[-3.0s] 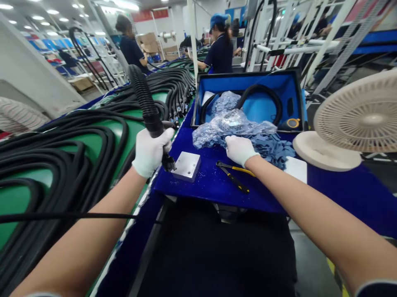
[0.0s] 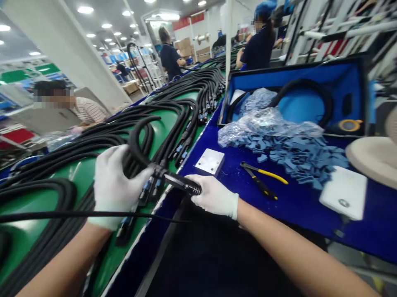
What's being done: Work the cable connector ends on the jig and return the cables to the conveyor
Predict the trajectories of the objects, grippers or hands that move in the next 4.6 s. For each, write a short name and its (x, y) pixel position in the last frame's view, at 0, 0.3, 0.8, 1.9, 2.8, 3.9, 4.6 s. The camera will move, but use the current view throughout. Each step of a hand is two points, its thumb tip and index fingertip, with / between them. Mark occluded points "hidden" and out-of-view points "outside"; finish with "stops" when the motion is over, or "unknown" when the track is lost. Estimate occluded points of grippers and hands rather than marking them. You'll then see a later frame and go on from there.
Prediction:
yellow-handled cutting pliers: (262, 178) (262, 178) (235, 176) (231, 177) (257, 180) stops
black corrugated hose with connector: (138, 153) (160, 173) (166, 159) (172, 157) (175, 161) (172, 131) (195, 106)
left hand: (158, 173)/(154, 160) (199, 185)/(203, 181) (212, 161)/(214, 158) (224, 156)/(225, 152) (231, 178)/(239, 175) (193, 146)/(193, 146) (207, 131)/(204, 131)
right hand: (193, 200)/(178, 188) (230, 192)/(233, 185) (239, 188)/(231, 186) (230, 183)/(229, 179) (236, 187)/(237, 169) (258, 164)/(253, 161) (230, 158)/(227, 156)

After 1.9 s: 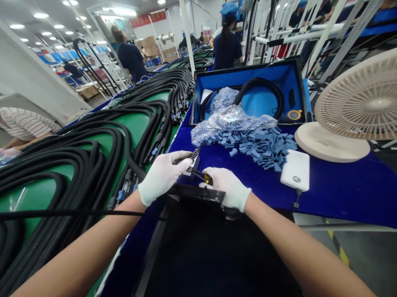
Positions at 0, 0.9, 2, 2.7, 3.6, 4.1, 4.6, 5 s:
yellow-handled cutting pliers: (205, 177) (226, 176) (226, 176) (226, 176) (226, 176) (226, 176) (226, 176) (223, 165)
black corrugated hose with connector: (135, 168) (139, 172) (133, 140) (158, 110) (110, 161) hidden hidden hidden
black corrugated hose with connector: hidden hidden hidden hidden hidden (71, 213) (87, 163) (123, 178)
small blue plastic clip: hidden hidden hidden (200, 154) (111, 197) hidden hidden hidden
left hand: (193, 158)/(196, 154) (202, 179)/(211, 174) (159, 152)/(160, 152) (175, 135)/(172, 135) (114, 176)/(119, 177) (78, 225)/(79, 217) unknown
right hand: (205, 184)/(204, 180) (208, 187)/(208, 169) (229, 160)/(225, 158) (202, 158)/(200, 157) (173, 162)/(175, 163) (165, 172)/(165, 172) (157, 222)/(149, 210) (225, 177)/(228, 174)

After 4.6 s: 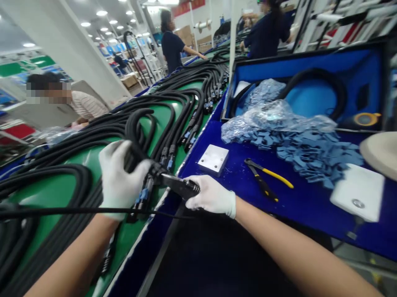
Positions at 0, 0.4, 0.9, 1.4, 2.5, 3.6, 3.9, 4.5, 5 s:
yellow-handled cutting pliers: (265, 177) (259, 166) (262, 169) (235, 163) (235, 162) (271, 174) stops
black corrugated hose with connector: (133, 142) (160, 161) (161, 154) (167, 148) (171, 147) (173, 156) (186, 141) (182, 83) (191, 93)
right hand: (186, 210)/(179, 197) (258, 179)/(261, 177) (263, 177)/(263, 179) (238, 178)/(220, 173) (239, 172)/(236, 171) (244, 185)/(246, 168) (238, 190)/(241, 171) (263, 150)/(265, 148) (238, 153)/(235, 151)

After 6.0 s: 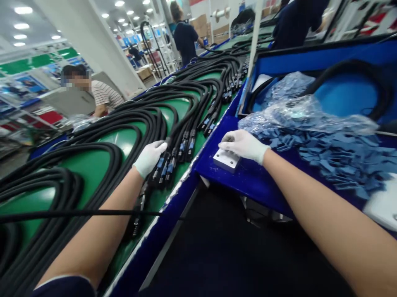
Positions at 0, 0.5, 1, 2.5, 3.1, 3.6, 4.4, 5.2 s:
yellow-handled cutting pliers: (296, 175) (296, 175) (296, 175) (250, 175) (251, 169) (290, 177) stops
black corrugated hose with connector: hidden (143, 169) (132, 133) (189, 138) (196, 137) (197, 134) (197, 147) hidden
left hand: (167, 145)/(168, 144) (153, 186)/(151, 180) (153, 149)/(151, 152) (239, 154)/(239, 150) (258, 145)/(253, 140) (262, 140)/(256, 132) (257, 181)/(265, 141) unknown
right hand: (220, 146)/(222, 148) (218, 151)/(218, 152) (192, 197)/(186, 170) (257, 186)/(247, 181) (257, 178)/(255, 175) (269, 187)/(271, 161) (264, 189)/(262, 162) (287, 152)/(285, 149)

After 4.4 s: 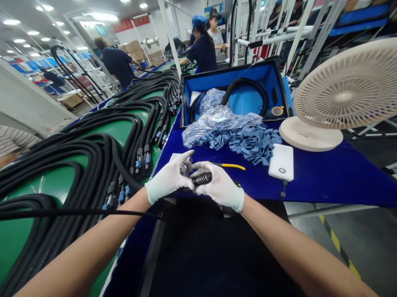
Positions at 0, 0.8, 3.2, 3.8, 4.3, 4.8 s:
yellow-handled cutting pliers: (230, 166) (230, 166) (230, 166) (218, 171) (181, 177) (189, 185)
black corrugated hose with connector: hidden hidden (44, 179) (97, 200) (102, 179) (105, 174)
right hand: (198, 191)/(193, 169) (219, 151)/(219, 150) (128, 239)/(117, 224) (219, 182)/(223, 179) (192, 189)/(175, 191) (197, 188)/(190, 189)

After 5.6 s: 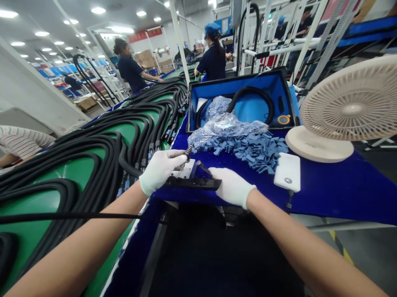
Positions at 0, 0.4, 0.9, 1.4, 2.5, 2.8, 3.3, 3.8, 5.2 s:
yellow-handled cutting pliers: (220, 181) (236, 176) (236, 176) (236, 176) hidden hidden hidden hidden hidden
black corrugated hose with connector: (128, 167) (132, 172) (133, 176) (127, 162) (150, 122) (150, 125) (149, 124) (146, 125) (126, 191)
small blue plastic clip: hidden hidden hidden hidden (171, 161) (172, 161) (173, 160) (172, 161) (112, 256)
left hand: (189, 158)/(190, 155) (195, 176)/(202, 171) (197, 188)/(202, 163) (159, 169)/(167, 169) (169, 146)/(169, 143) (167, 146)/(169, 143) (167, 146)/(169, 144) (165, 146)/(166, 143) (94, 254)/(95, 244)

